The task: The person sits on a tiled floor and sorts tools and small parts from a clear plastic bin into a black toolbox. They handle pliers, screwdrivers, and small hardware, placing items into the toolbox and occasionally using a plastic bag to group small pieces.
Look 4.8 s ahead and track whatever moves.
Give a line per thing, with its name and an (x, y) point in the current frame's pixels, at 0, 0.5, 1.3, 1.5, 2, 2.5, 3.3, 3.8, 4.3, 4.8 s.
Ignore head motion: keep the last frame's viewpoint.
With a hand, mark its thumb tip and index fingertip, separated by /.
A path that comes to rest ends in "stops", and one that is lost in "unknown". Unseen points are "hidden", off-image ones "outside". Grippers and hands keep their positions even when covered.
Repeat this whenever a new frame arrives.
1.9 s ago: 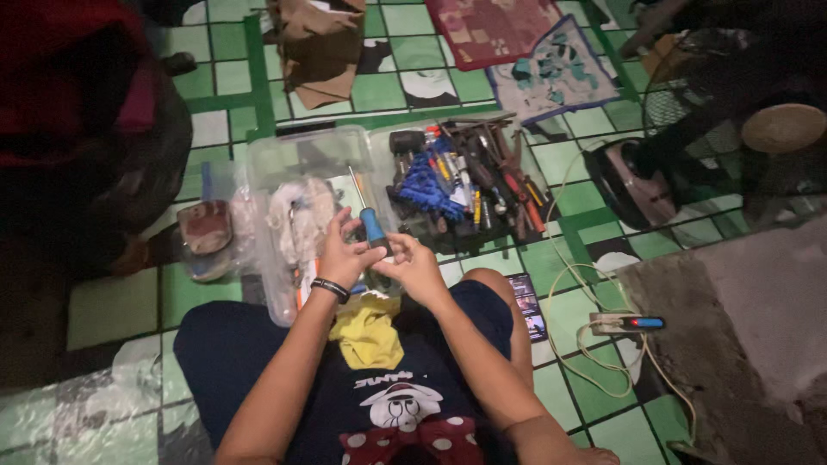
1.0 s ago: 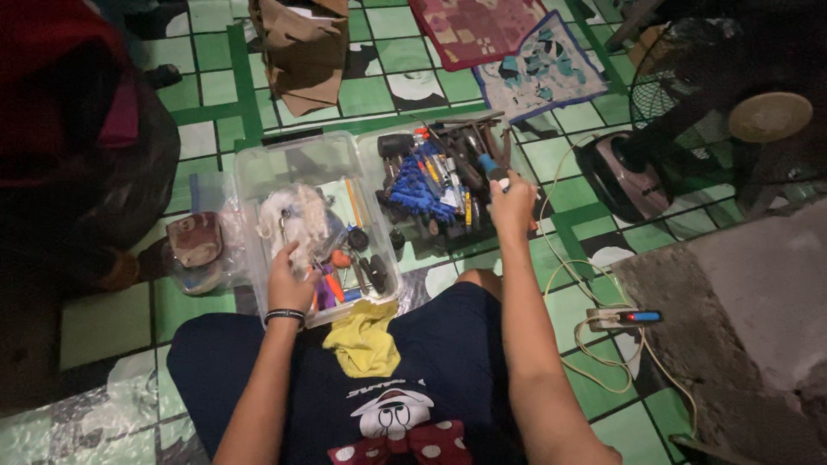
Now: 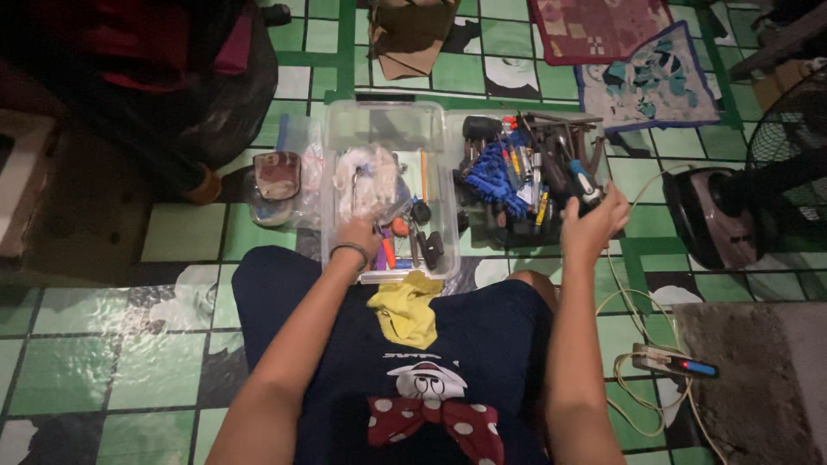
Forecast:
orange-handled screwdriver: (389, 251) (422, 235) (476, 209) (535, 185) (521, 178) stops
metal wrench: (355, 185) (355, 185) (355, 185) (355, 185) (355, 185) (355, 185) (355, 185) (371, 190) (403, 185) (476, 184)
left hand: (375, 236)/(377, 218) (389, 232)/(373, 224) (419, 233)/(428, 211) (403, 232)/(409, 213) (383, 236)/(383, 217) (348, 227)/(361, 199) (369, 228)/(364, 226) (369, 229)/(374, 206) (413, 223)/(389, 184) (455, 219)/(434, 182)
right hand: (572, 202)/(610, 184) (421, 261)/(423, 239) (474, 211)/(480, 203) (532, 185)/(541, 181) (523, 178)/(532, 174) (524, 179)/(538, 179) (404, 263)/(404, 240) (401, 255)/(406, 235) (410, 242)/(411, 234) (480, 213)/(475, 214)

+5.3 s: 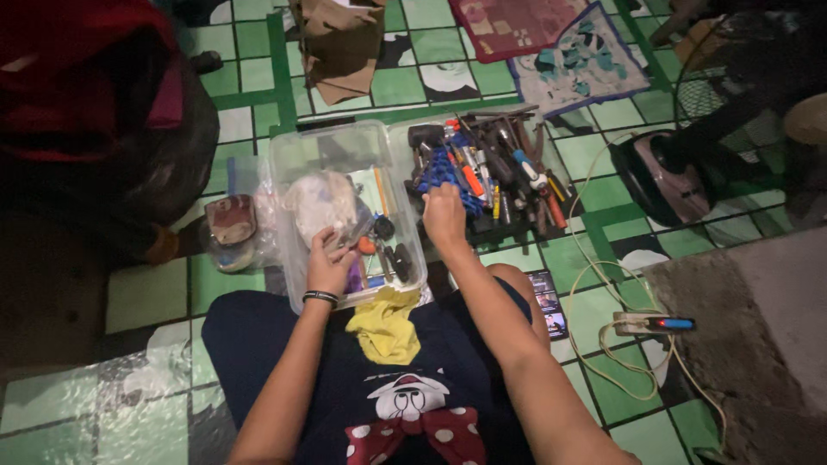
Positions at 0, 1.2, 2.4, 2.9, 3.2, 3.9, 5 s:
tool in orange packaging: hidden hidden (347, 258) (359, 254) (375, 237) (501, 158) (499, 165)
left hand: (353, 254)/(331, 231) (324, 256)/(321, 238) (351, 243)/(348, 251) (319, 249)/(310, 236) (309, 250)/(299, 233) (327, 253)/(319, 230) (347, 241)/(322, 220)
right hand: (424, 198)/(431, 198) (371, 268)/(368, 249) (359, 261)/(360, 252) (384, 252)/(381, 246) (414, 240)/(408, 238) (516, 180)/(513, 183) (397, 251)/(400, 235)

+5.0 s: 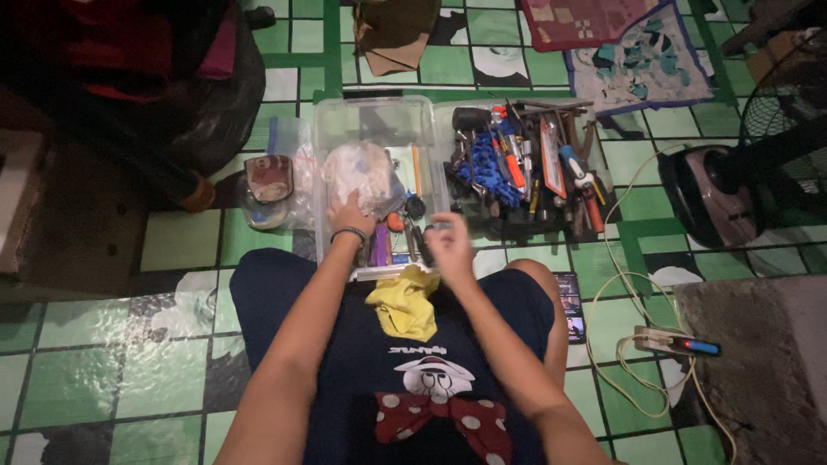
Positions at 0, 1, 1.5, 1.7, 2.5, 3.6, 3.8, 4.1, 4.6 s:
translucent plastic bag: (359, 176) (390, 181) (384, 168) (379, 145) (213, 176) (238, 212) (230, 217) stops
left hand: (377, 215)/(355, 190) (392, 182)/(389, 165) (368, 141)/(366, 135) (358, 94)/(351, 90) (111, 134)/(118, 119) (224, 199)/(197, 174) (324, 209)/(326, 188) (377, 248)/(375, 242) (383, 256)/(382, 236)
right hand: (428, 233)/(435, 217) (400, 244)/(413, 232) (402, 242)/(413, 226) stops

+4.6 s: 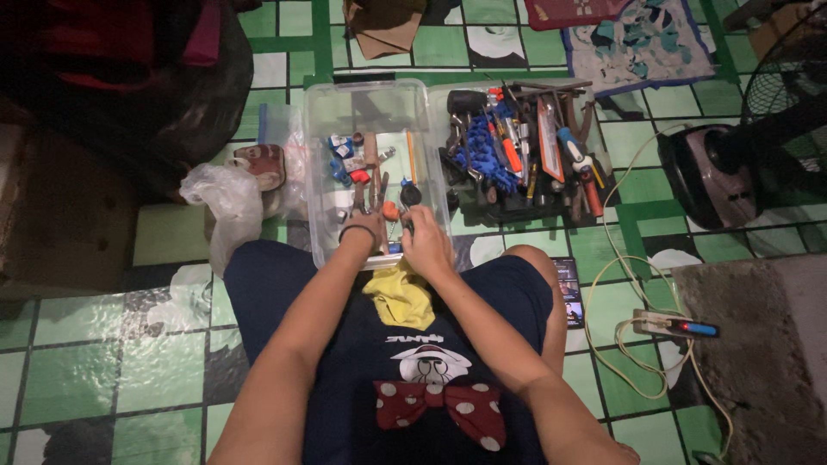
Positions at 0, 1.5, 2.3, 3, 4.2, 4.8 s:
purple-handled tool: hidden (373, 221) (361, 198) (250, 169) (259, 190) (259, 190)
left hand: (380, 246)/(378, 226) (369, 238)/(361, 227) (358, 208)/(357, 223) (267, 182)/(243, 182) (356, 212)/(348, 202) (354, 207)/(350, 201)

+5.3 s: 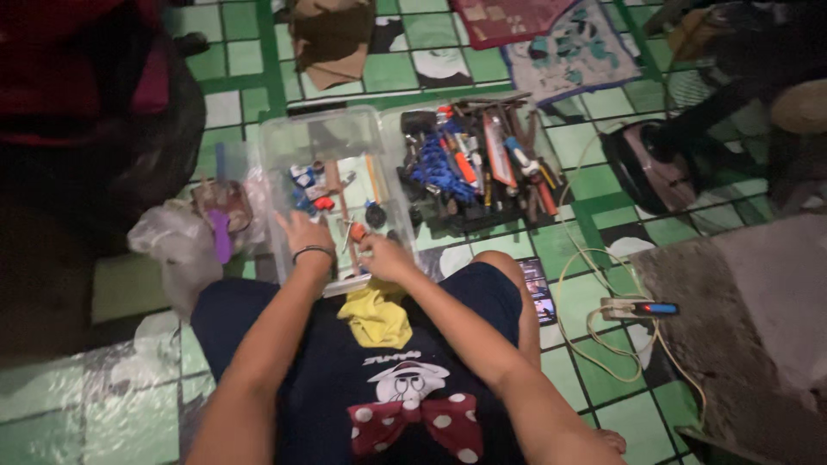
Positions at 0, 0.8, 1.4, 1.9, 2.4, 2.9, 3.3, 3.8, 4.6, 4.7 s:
dark-handled pliers: (351, 252) (414, 174) (411, 149) (401, 145) stops
orange tape measure: (358, 232) (358, 232) (358, 232) (358, 232) (357, 234) (354, 228) (424, 162) (420, 165) stops
left hand: (323, 229)/(315, 216) (386, 217)/(375, 207) (331, 253)/(326, 240) (328, 251)/(326, 241) (326, 252)/(325, 245) (325, 251)/(325, 245) (325, 250)/(325, 245) (324, 255)/(324, 246) (280, 248)/(275, 215) (283, 249)/(279, 215)
right hand: (363, 259)/(363, 249) (417, 178)/(415, 171) (416, 167)/(419, 162) (410, 171)/(410, 161) (357, 244)/(355, 239) (352, 235)/(344, 229) (416, 187)/(417, 165) (404, 196)/(405, 170) (403, 250)/(391, 221) (411, 255)/(395, 224)

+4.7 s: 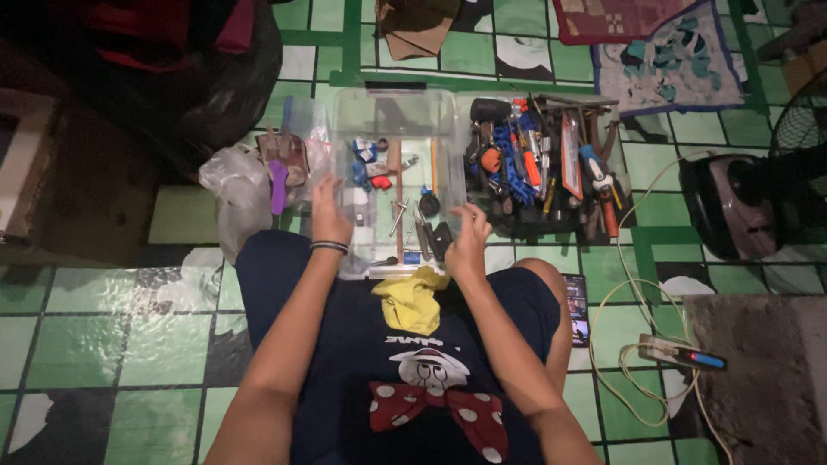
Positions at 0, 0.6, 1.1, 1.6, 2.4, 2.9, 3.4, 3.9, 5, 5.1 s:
small metal fitting: (359, 217) (360, 192) (436, 226) (493, 224) (492, 248) (486, 243) (486, 243) (486, 243) hidden hidden
round black part: (429, 205) (429, 205) (429, 205) (429, 205) (429, 205) (430, 196) (440, 190) (476, 224) (475, 248) (475, 248)
left hand: (336, 211)/(339, 177) (373, 200)/(369, 203) (441, 235)/(442, 207) (452, 242)/(442, 202) (412, 216)/(416, 199) (420, 215)/(420, 214) (414, 207)/(436, 205) (432, 239)/(455, 236) (398, 221)/(398, 211) (399, 221)/(398, 211)
right hand: (461, 246)/(453, 210) (452, 244)/(447, 215) (442, 227)/(450, 217) (481, 226)/(493, 216) (491, 245)/(505, 240) (510, 284)/(519, 278) (531, 239)/(543, 242) (471, 243)/(487, 207) (480, 239)/(487, 225) (486, 228)/(491, 218)

